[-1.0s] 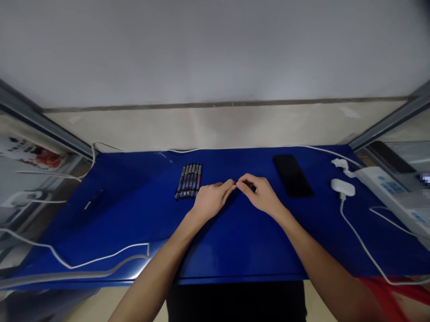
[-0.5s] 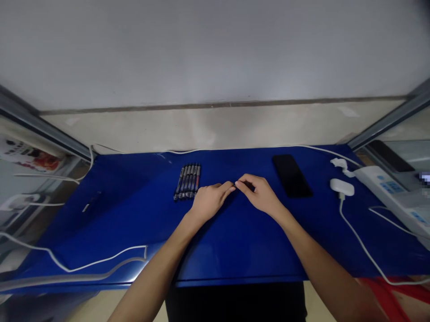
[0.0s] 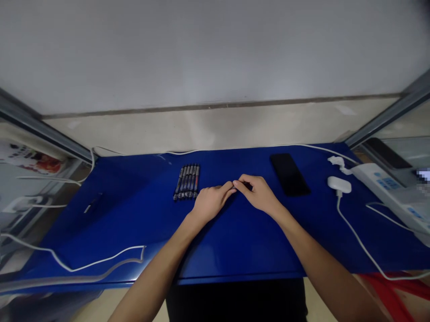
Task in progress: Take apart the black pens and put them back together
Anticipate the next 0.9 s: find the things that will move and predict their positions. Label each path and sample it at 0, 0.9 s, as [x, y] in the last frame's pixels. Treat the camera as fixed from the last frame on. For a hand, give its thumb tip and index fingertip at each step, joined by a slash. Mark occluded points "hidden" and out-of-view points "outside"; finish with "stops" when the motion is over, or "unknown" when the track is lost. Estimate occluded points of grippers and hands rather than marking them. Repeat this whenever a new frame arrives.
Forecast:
left hand: [235, 191]/[231, 189] [225, 177]/[225, 175]
right hand: [235, 182]/[241, 191] [242, 173]/[240, 174]

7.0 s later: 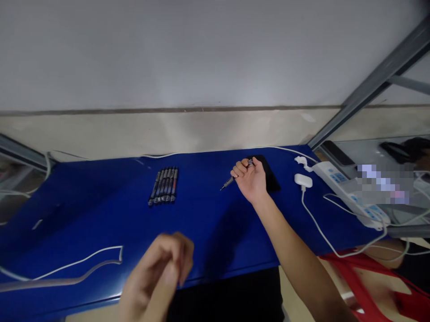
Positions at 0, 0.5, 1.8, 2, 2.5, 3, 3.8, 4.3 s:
black gel pen: [235, 177] [233, 186] [207, 175] [193, 181] [178, 180] hidden hidden hidden
bunch of black pens: [164, 186] [164, 186] [164, 186] [164, 186] [164, 186] [168, 181] [196, 180] [214, 179]
left hand: [172, 242]/[176, 258] [139, 164]/[144, 173] [116, 169]/[127, 182] [109, 170]/[119, 186] [102, 173]/[120, 183] [157, 175]/[151, 170] [203, 189]/[189, 173] [216, 193]/[215, 170]
right hand: [252, 156]/[250, 167] [237, 158]/[233, 171] [206, 179]/[200, 177] [196, 191]/[187, 186] [175, 199]/[174, 184] [175, 213]/[170, 196] [215, 182]/[210, 171] [219, 181]/[220, 165]

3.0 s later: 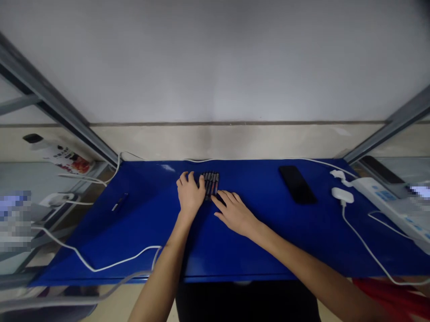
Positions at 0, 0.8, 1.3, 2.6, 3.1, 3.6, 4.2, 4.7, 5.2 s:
bunch of black pens: [209, 183] [231, 185] [248, 186] [238, 190] [237, 187] [241, 188] stops
left hand: [201, 177]/[194, 172] [239, 194]/[225, 178] [252, 199]/[249, 177] [221, 174]/[221, 165] [220, 172]/[223, 165] [213, 169]/[225, 163] [215, 171]/[227, 163] stops
right hand: [216, 213]/[211, 197] [252, 187]/[247, 177] [254, 188]/[255, 172] [243, 205]/[240, 180] [238, 197]/[238, 179] [257, 180]/[247, 172] [272, 169]/[252, 166] [275, 170]/[253, 164] [273, 170]/[254, 167]

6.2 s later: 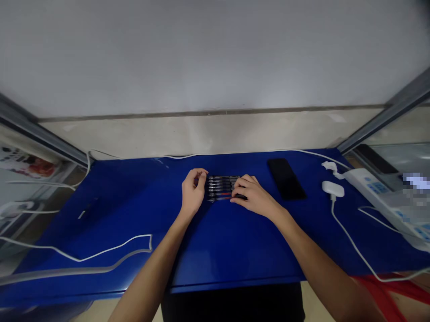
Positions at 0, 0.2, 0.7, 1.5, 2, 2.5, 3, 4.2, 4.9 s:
left hand: [205, 173]/[208, 174] [218, 183]/[217, 184] [234, 204]/[232, 199] [227, 192]/[223, 193] [227, 191]/[224, 190] [226, 190]/[224, 191] [225, 189]/[223, 188] [229, 191]/[224, 187] [219, 184]/[216, 186]
right hand: [232, 200]/[233, 199] [232, 202]/[234, 199] [234, 200]/[235, 203] [235, 193]/[226, 191] [237, 187]/[233, 189] [235, 189]/[232, 187] [237, 185]/[232, 181] [233, 187]/[234, 181] [254, 173]/[254, 172]

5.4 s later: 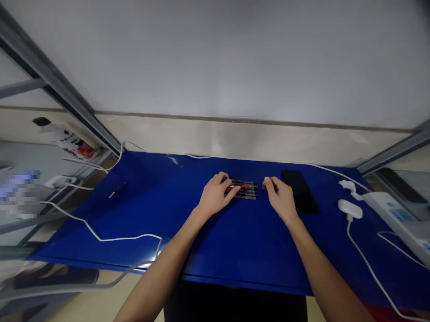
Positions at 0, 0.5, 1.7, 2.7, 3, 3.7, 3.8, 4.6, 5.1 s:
black gel pen: hidden hidden hidden [269, 184] [265, 183] hidden hidden hidden [252, 192]
right hand: [265, 181]/[262, 187] [255, 185]/[255, 189] [248, 191]/[248, 193] [267, 184]/[263, 180] [265, 180]/[260, 181] [256, 184]/[253, 185] [253, 187]/[250, 186] [248, 191]/[246, 194] [248, 192]/[248, 193]

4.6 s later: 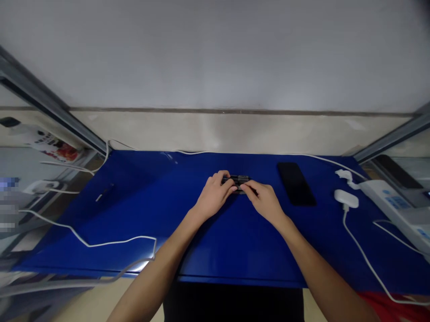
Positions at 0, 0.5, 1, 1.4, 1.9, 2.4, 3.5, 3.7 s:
black gel pen: hidden [246, 187] [246, 187] [247, 186] [242, 186] [239, 184] [257, 188] [274, 183]
left hand: [236, 188]/[234, 187] [236, 188]/[234, 187] [235, 187]/[234, 187] [236, 187]/[235, 186] [235, 186]/[235, 182] [211, 166]/[212, 167] [246, 192]/[243, 171] [235, 180]/[229, 176]
right hand: [242, 187]/[241, 190] [242, 187]/[242, 188] [242, 187]/[242, 191] [244, 186]/[244, 188] [244, 183]/[244, 191] [243, 189]/[248, 188] [260, 175]/[251, 185] [295, 163]/[281, 178]

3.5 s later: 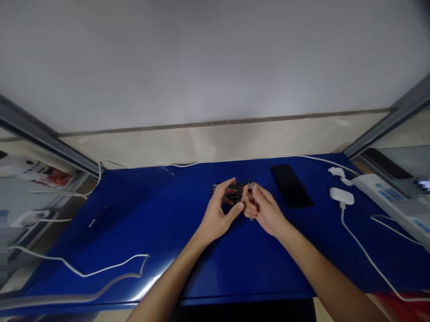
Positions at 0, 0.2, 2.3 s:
black gel pen: [251, 197] [267, 189] [273, 194]
left hand: [241, 202]/[235, 181] [228, 191]/[222, 187] unknown
right hand: [252, 183]/[245, 194] [284, 168]/[274, 184] [294, 172]/[292, 187]

